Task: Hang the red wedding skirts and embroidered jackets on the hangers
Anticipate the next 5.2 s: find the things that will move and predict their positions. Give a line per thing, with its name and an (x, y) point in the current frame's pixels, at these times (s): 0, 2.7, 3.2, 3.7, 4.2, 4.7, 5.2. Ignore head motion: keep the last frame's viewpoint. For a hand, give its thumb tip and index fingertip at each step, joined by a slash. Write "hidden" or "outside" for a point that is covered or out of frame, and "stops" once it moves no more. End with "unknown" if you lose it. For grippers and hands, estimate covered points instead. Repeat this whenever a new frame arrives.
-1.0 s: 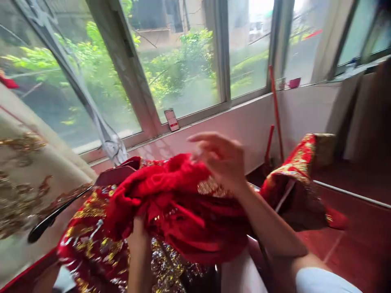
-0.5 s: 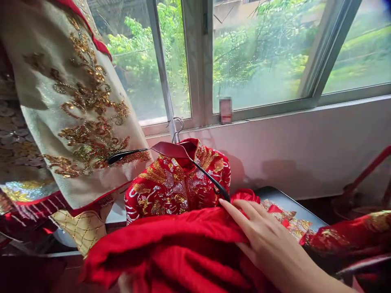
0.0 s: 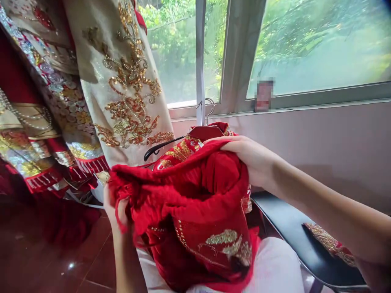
red pleated wedding skirt: (186, 216) (210, 206) (211, 206) (203, 207) (206, 198) (208, 202) (213, 196)
left hand: (127, 190)/(118, 178) (152, 163)/(154, 162) (151, 162)/(154, 159) unknown
right hand: (213, 151)/(205, 143) (260, 158)/(262, 166) (258, 164)/(256, 153) (257, 162)/(260, 152) (260, 162)/(261, 153) (258, 159)/(264, 146) (265, 185)/(281, 182)

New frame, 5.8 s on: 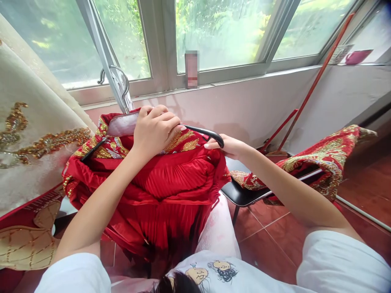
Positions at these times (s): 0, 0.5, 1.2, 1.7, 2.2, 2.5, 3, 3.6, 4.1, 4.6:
red pleated wedding skirt: (160, 199) (167, 194) (158, 207) (152, 208) (141, 223) (156, 203) (157, 193) (152, 197) (156, 196) (161, 193)
red and black hanger: (125, 125) (127, 123) (139, 125) (139, 125) (137, 126) (136, 125) (123, 127) (119, 125) (115, 126) (136, 127)
left hand: (183, 126)/(179, 126) (185, 125)/(177, 126) (92, 177)/(74, 178) unknown
right hand: (203, 149)/(211, 149) (208, 111)/(219, 112) (166, 129)/(169, 118) (163, 129)/(145, 113) (164, 130)/(146, 115) (166, 131)/(150, 113) (198, 106)/(194, 115) (178, 162)/(175, 159) (205, 137)/(202, 138) (207, 136)/(212, 144)

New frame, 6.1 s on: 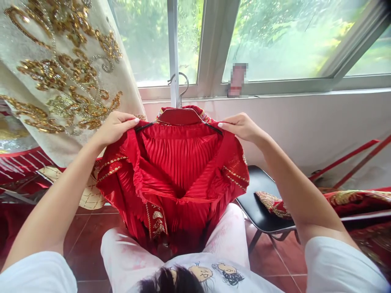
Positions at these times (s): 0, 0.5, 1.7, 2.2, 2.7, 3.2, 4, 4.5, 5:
left hand: (143, 121)/(142, 128) (137, 155)/(120, 147) (167, 169)/(166, 171) (182, 202)/(181, 202) (182, 204)/(178, 198) (180, 201)/(181, 202) (180, 202)/(181, 204) stops
right hand: (214, 125)/(227, 133) (222, 142)/(232, 140) (186, 169)/(190, 167) (192, 197)/(196, 197) (187, 192)/(188, 200) (183, 201)/(183, 206) (182, 200)/(181, 206) (182, 201)/(180, 201) (180, 202)/(182, 207)

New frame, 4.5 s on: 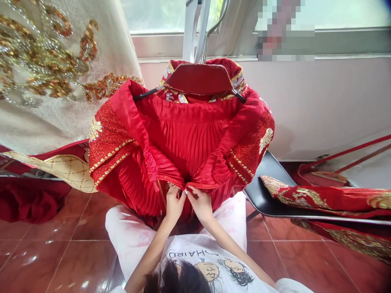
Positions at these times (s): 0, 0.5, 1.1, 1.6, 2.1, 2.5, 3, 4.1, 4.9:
red pleated wedding skirt: (181, 163) (181, 162) (180, 164) (183, 164) (183, 169) (184, 166) (187, 168) (186, 170) (205, 180)
left hand: (184, 190)/(185, 191) (182, 190)/(183, 193) (178, 189)/(182, 188) (166, 188)/(171, 181) (195, 196)/(196, 207) (195, 205)/(198, 206) (183, 181)/(179, 185) unknown
right hand: (187, 190)/(184, 189) (185, 190)/(187, 196) (181, 177)/(182, 183) (210, 184)/(208, 186) (195, 184)/(194, 195) (194, 194)/(191, 201) (188, 197)/(182, 201) (192, 197)/(188, 204) (284, 139)/(277, 142)

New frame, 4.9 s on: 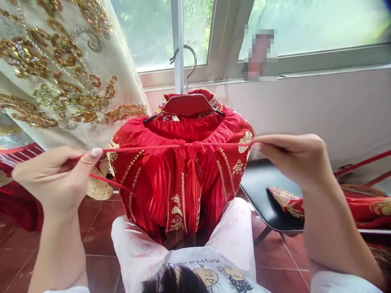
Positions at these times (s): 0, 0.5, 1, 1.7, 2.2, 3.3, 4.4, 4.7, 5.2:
left hand: (99, 152)/(98, 161) (157, 160)/(148, 153) (183, 163)/(183, 168) (154, 136)/(145, 144) (149, 133)/(152, 132) (182, 138)/(180, 141) (169, 134)/(164, 134) (170, 136)/(160, 137) (175, 139)/(172, 135)
right hand: (250, 146)/(245, 149) (224, 142)/(218, 139) (215, 157)/(209, 163) unknown

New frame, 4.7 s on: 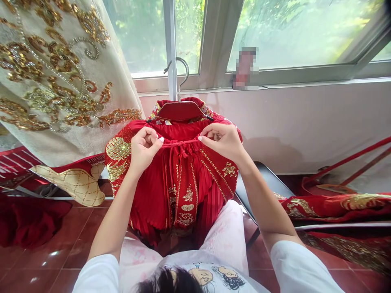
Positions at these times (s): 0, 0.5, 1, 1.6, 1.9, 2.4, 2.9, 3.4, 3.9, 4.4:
red pleated wedding skirt: (177, 181) (178, 182) (177, 180) (176, 178) (176, 177) (177, 177) (182, 177) (183, 177) (180, 176) (176, 155)
left hand: (165, 140)/(155, 141) (169, 143)/(167, 140) (177, 146)/(177, 145) (168, 149)/(167, 150) (160, 144)/(161, 143) (139, 132)/(139, 122) (140, 135)/(133, 127) (131, 142)/(122, 140) (126, 140)/(125, 140) unknown
right hand: (201, 138)/(204, 139) (211, 139)/(210, 135) (188, 159)/(192, 169) (204, 146)/(205, 154) (207, 141)/(219, 154) (220, 130)/(220, 124) (228, 123)/(228, 129) (230, 130)/(226, 132) (232, 131)/(223, 129) (374, 152)/outside

